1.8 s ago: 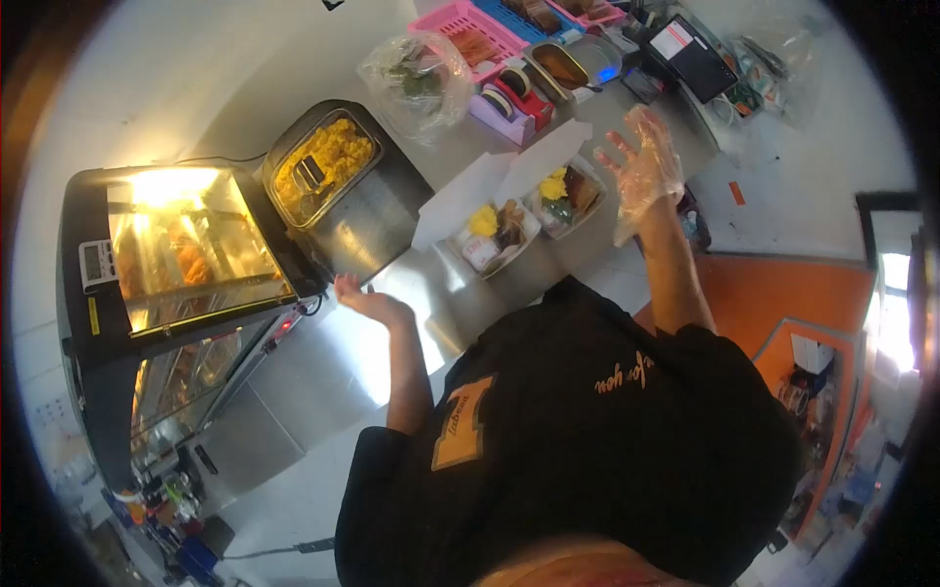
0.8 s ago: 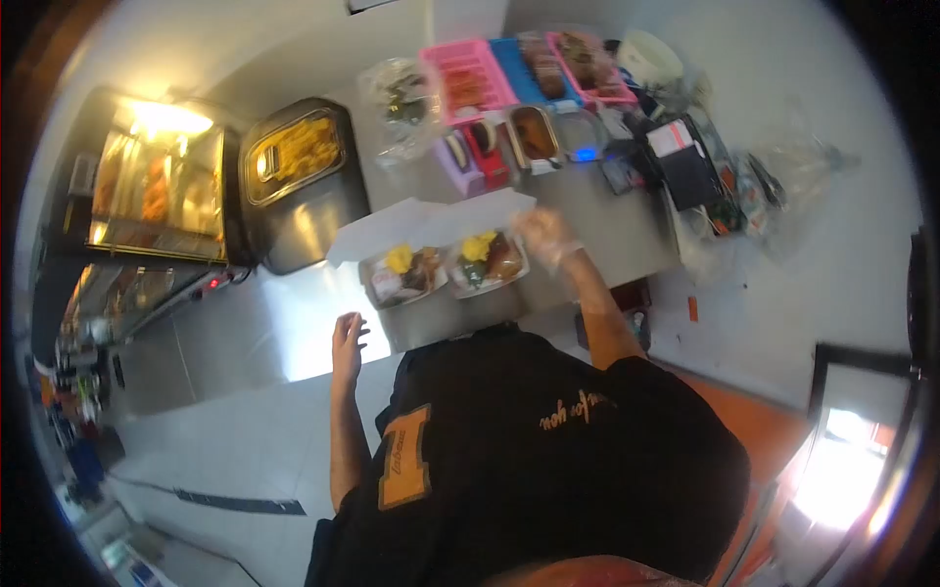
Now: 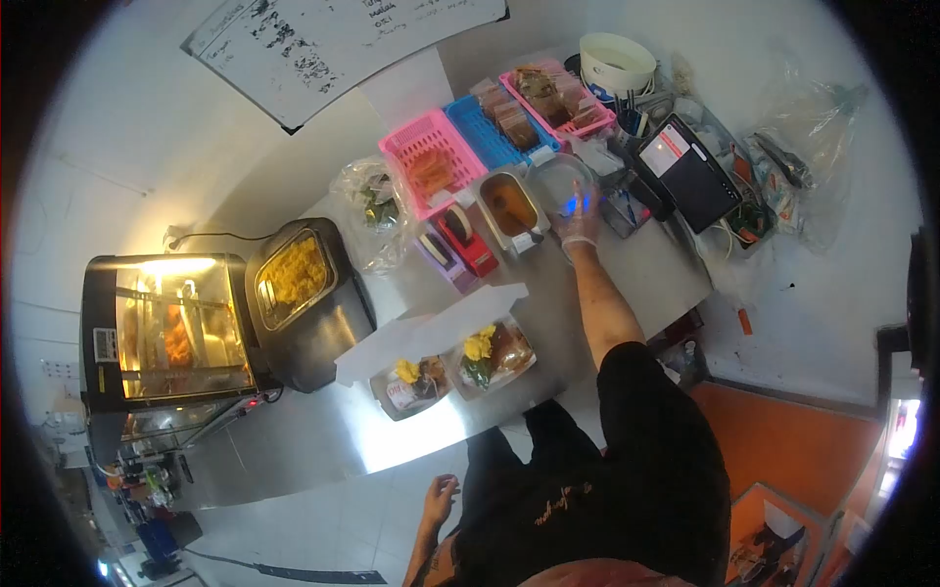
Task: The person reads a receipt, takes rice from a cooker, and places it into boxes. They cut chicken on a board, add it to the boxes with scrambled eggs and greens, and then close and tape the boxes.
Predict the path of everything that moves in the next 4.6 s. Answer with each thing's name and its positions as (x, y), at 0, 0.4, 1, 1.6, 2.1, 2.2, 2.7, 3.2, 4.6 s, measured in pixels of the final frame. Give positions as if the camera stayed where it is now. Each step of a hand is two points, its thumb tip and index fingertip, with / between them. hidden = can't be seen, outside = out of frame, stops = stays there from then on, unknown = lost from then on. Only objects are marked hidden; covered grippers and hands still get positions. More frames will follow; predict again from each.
digital scale with blue display: (571, 197) (565, 195) (602, 335) (424, 479) (302, 497) (297, 489) (284, 475) stops
clear plastic bowl: (564, 182) (559, 177) (603, 308) (394, 473) (282, 493) (277, 485) (260, 469) stops
sliding glass warmer door: (187, 418) (187, 418) (187, 418) (187, 418) (187, 418) (187, 418) (187, 418) (173, 425) (156, 453)
left hand: (453, 480)/(452, 478) (496, 430)/(493, 425) (550, 344)/(576, 349) (370, 471)/(424, 437) (288, 501)/(316, 481) (284, 496)/(308, 481) (281, 538)/(294, 531) (266, 531)/(276, 529) (287, 547)/(294, 546)
right hand: (552, 216)/(574, 180) (556, 219)/(568, 190) (592, 358)/(606, 329) (443, 484)/(435, 464) (322, 502)/(312, 482) (316, 494)/(307, 473) (264, 438)/(280, 418) (183, 429)/(184, 427) (214, 393)/(215, 382)

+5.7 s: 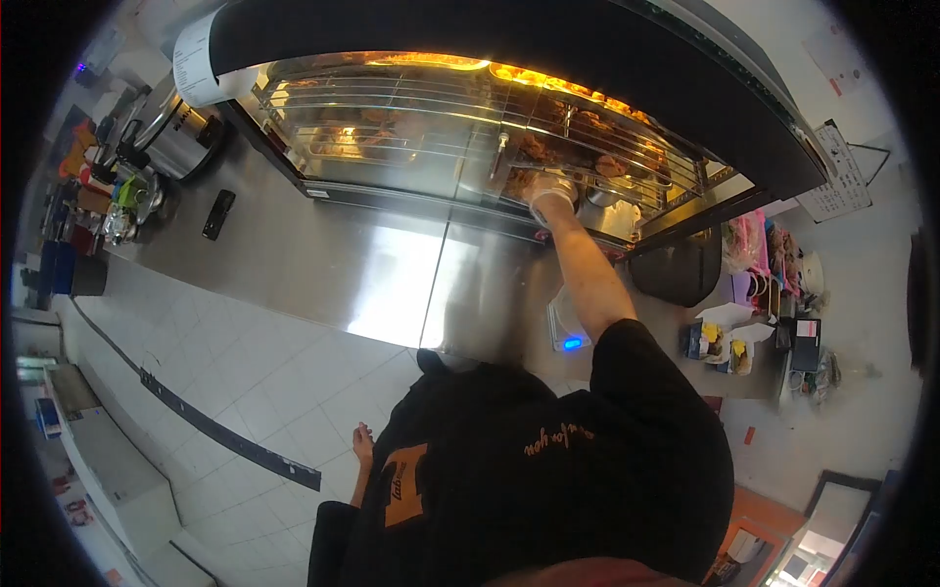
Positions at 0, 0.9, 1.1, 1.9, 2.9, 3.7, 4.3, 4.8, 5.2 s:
portion of fried chicken bits: hidden (546, 191) (546, 190) (563, 212) (581, 305) (579, 311) stops
left hand: (359, 421)/(366, 426) (370, 417)/(378, 422) (372, 417)/(379, 422) (366, 421)/(373, 427) (368, 399)/(372, 406) (358, 415)/(366, 420) (362, 411)/(369, 416) (367, 412)/(374, 417) (373, 400)/(377, 406)
right hand: (523, 187)/(536, 179) (534, 196)/(545, 178) (537, 202)/(546, 177) (554, 219)/(552, 199) (568, 304)/(578, 298) (522, 189)/(542, 182) (547, 196)/(552, 184) (585, 237)/(591, 237) (597, 302)/(600, 298)

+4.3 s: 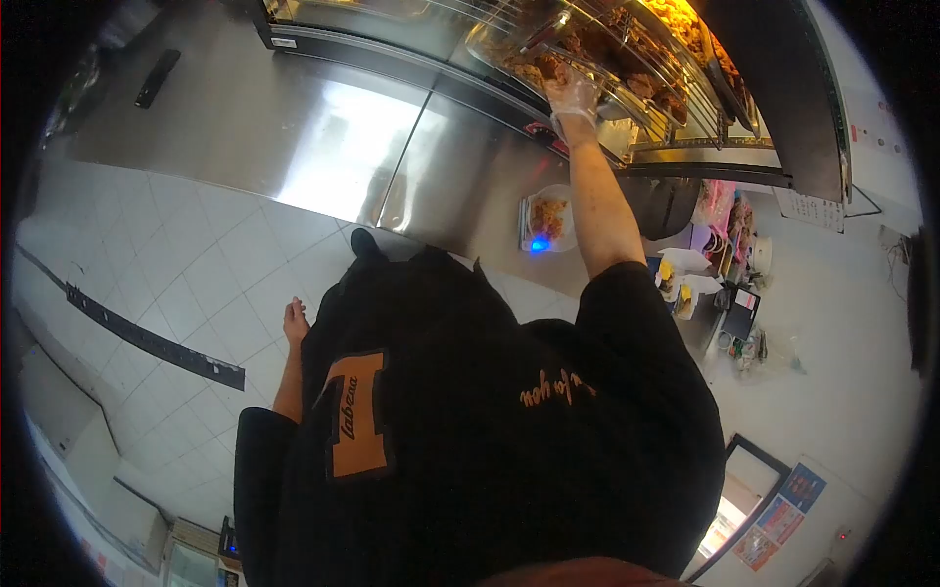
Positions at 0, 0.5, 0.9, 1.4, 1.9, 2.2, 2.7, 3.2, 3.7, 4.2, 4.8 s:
left hand: (294, 298)/(300, 304) (299, 299)/(305, 305) (307, 285)/(310, 292) (316, 302)/(321, 306) (336, 318)/(342, 322) (332, 341)/(318, 346) (284, 380)/(296, 378) (89, 284)/(95, 285) unknown
right hand: (552, 84)/(560, 74) (592, 135)/(599, 137) (570, 205)/(572, 202) (578, 225)/(579, 224) (588, 196)/(595, 193) (568, 168)/(576, 172) (299, 213)/(312, 195) (177, 148)/(189, 140) unknown

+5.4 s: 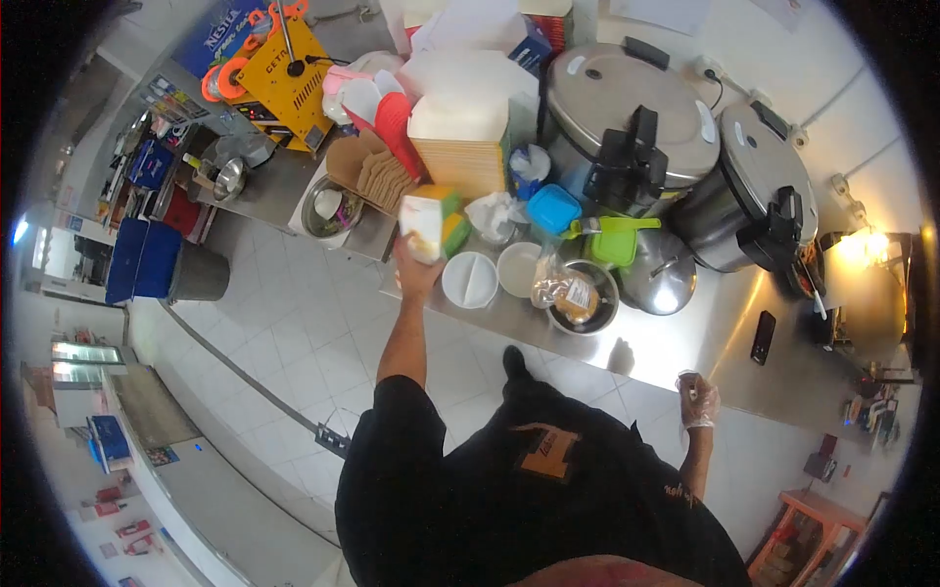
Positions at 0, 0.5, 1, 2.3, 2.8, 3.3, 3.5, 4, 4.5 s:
small printed takeout box: (425, 225) (694, 247) (825, 429) (839, 390) (840, 384) stops
portion of fried chicken bits: (863, 414) (863, 414) (863, 414) hidden (842, 391) (845, 389) (846, 390) (841, 392) (835, 391)
left hand: (437, 260)/(410, 233) (689, 336)/(700, 270) (832, 432)/(826, 430) (846, 386)/(844, 371) (844, 390)/(838, 380) (841, 392)/(836, 382) (841, 392)/(835, 381) (840, 387)/(839, 372) (839, 377)/(837, 364)
right hand: (687, 380)/(686, 379) (728, 453)/(729, 451) (829, 450)/(837, 448) (867, 386)/(871, 381) (849, 401)/(848, 396) (850, 397)/(854, 389) (852, 399)/(857, 392) (846, 407)/(842, 407) (842, 410)/(841, 407)

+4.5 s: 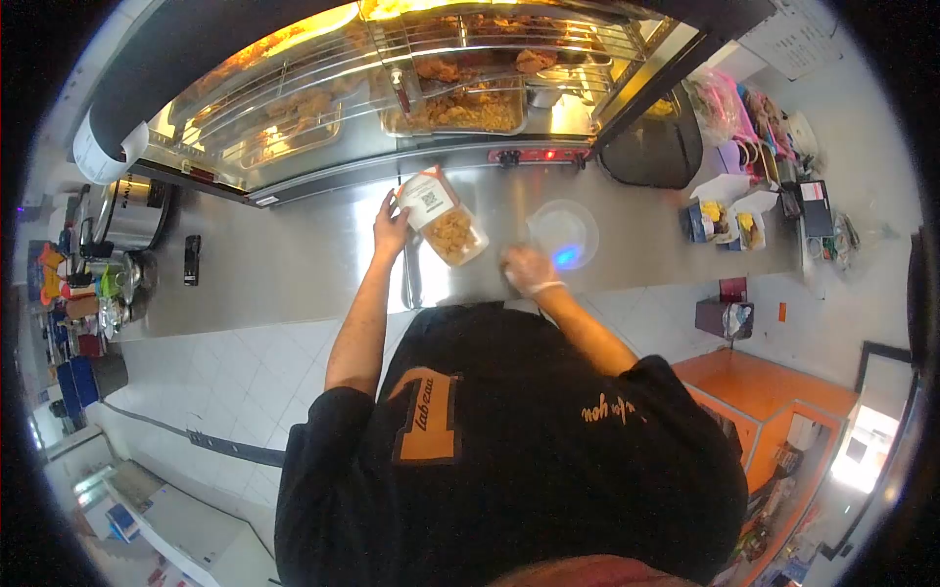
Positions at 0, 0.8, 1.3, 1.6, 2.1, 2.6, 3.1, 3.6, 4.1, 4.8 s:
sliding glass warmer door: (331, 103) (331, 103) (331, 103) (331, 103) (331, 103) (331, 103) (331, 103) (331, 103) (421, 76) (501, 71)
fried chicken piece: hidden hidden hidden (496, 135) (567, 210) stops
left hand: (408, 210)/(391, 191) (429, 213)/(413, 191) (421, 214)/(409, 195) (420, 204)/(408, 184) (441, 221)/(440, 203) (573, 228)/(580, 218) (603, 196)/(610, 221) (539, 158)/(526, 152) (512, 105)/(483, 80) (453, 160)/(443, 155)
right hand: (511, 261)/(507, 254) (475, 114)/(477, 108) (493, 118)/(494, 108) (486, 145)/(493, 132) (484, 222)/(491, 212) (622, 194)/(624, 189) (599, 222)/(590, 213) (585, 237)/(583, 222) (602, 185)/(607, 175) (544, 181)/(543, 173)

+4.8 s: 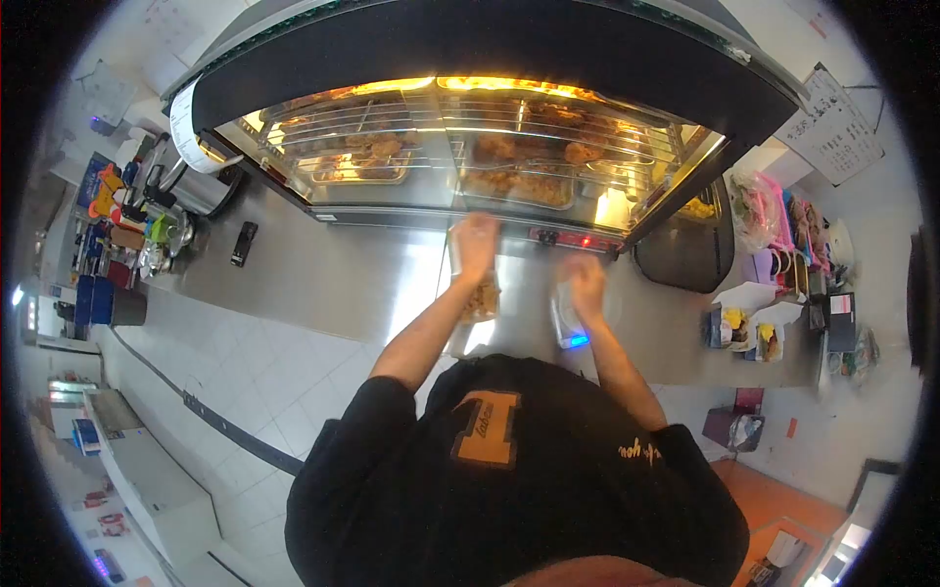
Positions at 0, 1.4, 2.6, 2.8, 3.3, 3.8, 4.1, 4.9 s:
small printed takeout box: (474, 274) (518, 309) (793, 383) (814, 365) (774, 306) (745, 340) (762, 318) (766, 323)
purple tape dispenser: (764, 266) (764, 266) (764, 266) (764, 266) (764, 266) (764, 266) (764, 266) (765, 289)
left hand: (496, 224)/(489, 218) (531, 294)/(536, 281) (792, 373)/(797, 356) (813, 364)/(815, 337) (769, 293)/(769, 302) (744, 341)/(750, 336) (756, 313)/(759, 309) (772, 329)/(758, 314)
right hand: (572, 261)/(574, 253) (535, 328)/(538, 312) (803, 391)/(802, 391) (822, 372)/(827, 370) (797, 288)/(794, 285) (755, 305)/(760, 285) (755, 300)/(756, 283) (760, 308)/(761, 305)

